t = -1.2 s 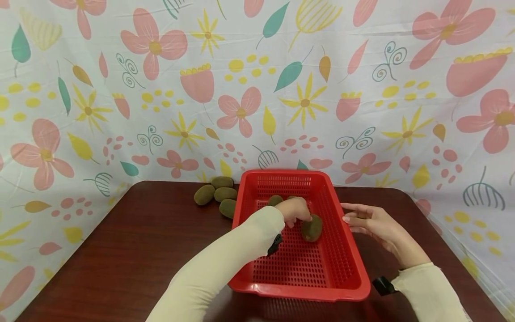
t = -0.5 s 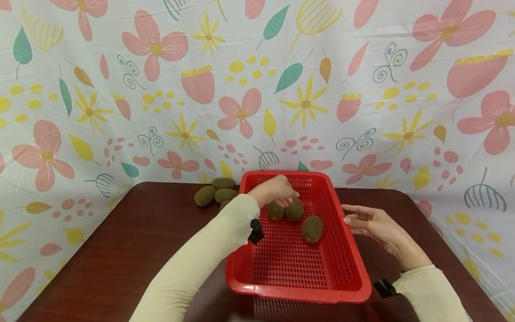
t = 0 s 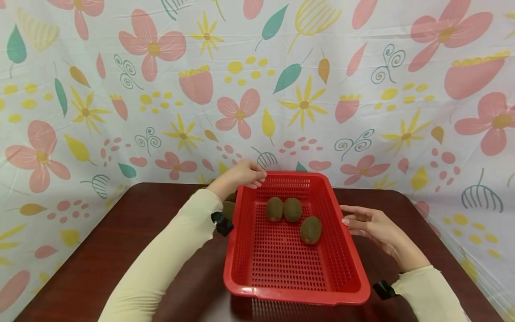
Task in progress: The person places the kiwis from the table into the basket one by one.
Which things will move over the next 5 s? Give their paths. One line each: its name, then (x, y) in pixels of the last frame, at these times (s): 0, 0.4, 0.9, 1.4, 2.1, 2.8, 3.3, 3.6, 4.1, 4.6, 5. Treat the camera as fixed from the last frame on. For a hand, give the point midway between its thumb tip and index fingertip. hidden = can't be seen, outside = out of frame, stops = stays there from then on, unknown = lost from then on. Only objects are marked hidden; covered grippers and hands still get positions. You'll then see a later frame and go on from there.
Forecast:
brown kiwi: (229, 210) (229, 210) (229, 210) (229, 210) (229, 210) (230, 208) (230, 207) (229, 205) (227, 197) (223, 184) (226, 173)
left hand: (274, 175) (252, 171) (232, 188) (232, 200) (237, 205) (239, 207) (242, 210) (238, 203) (232, 191) (227, 178) (233, 167)

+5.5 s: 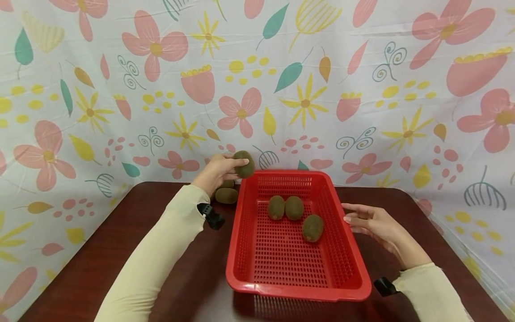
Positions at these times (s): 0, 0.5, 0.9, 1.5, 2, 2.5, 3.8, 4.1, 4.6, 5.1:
brown kiwi: (243, 164) (275, 170) (286, 187) (293, 211) (290, 227) (289, 232) (282, 229) stops
left hand: (251, 158) (283, 166) (294, 181) (302, 201) (303, 216) (303, 223) (285, 201) (272, 184) (235, 169) (214, 172)

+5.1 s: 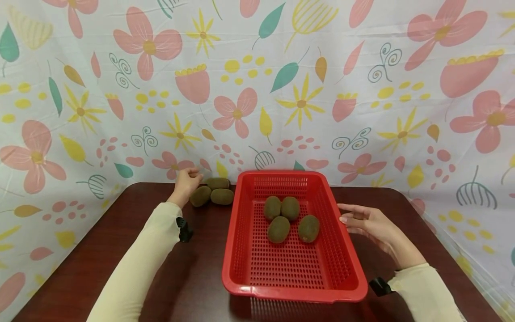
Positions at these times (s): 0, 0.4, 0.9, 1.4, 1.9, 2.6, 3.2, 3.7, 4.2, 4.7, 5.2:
brown kiwi: (200, 196) (200, 196) (203, 195) (202, 196) (202, 197) (200, 195) (204, 191) (207, 187) (213, 179) (224, 171) (243, 168)
left hand: (209, 172) (208, 181) (208, 188) (209, 192) (208, 195) (207, 192) (210, 188) (216, 184) (218, 174) (230, 167) (251, 163)

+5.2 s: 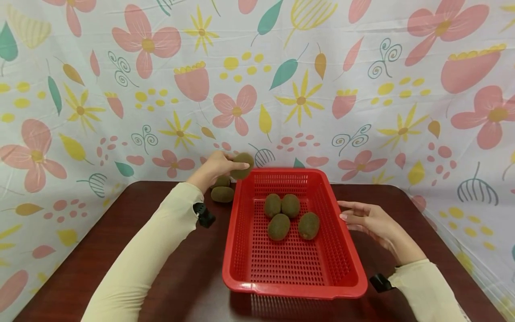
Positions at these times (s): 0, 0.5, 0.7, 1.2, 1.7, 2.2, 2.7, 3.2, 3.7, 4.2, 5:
brown kiwi: (241, 165) (263, 171) (274, 176) (297, 201) (310, 228) (316, 249) (317, 266) stops
left hand: (251, 161) (274, 172) (286, 178) (305, 203) (315, 227) (327, 244) (329, 257) (328, 259) (325, 254) (311, 237) (270, 177)

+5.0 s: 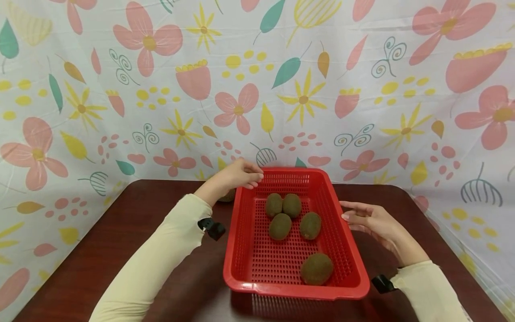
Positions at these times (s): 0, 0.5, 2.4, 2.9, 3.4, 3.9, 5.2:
brown kiwi: (228, 196) (228, 196) (229, 193) (229, 193) (229, 192) (226, 187) (232, 170)
left hand: (272, 176) (240, 173) (234, 193) (234, 192) (233, 191) (233, 187) (242, 170)

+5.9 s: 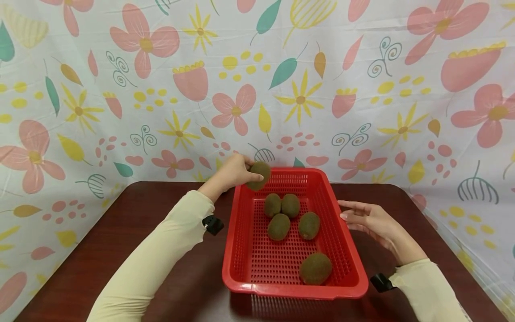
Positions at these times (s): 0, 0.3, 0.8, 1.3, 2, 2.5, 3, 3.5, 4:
brown kiwi: (258, 176) (275, 185) (296, 214) (298, 233) (299, 247) stops
left hand: (269, 176) (284, 186) (302, 214) (308, 230) (312, 242) (309, 240) (305, 229) (292, 201) (261, 175)

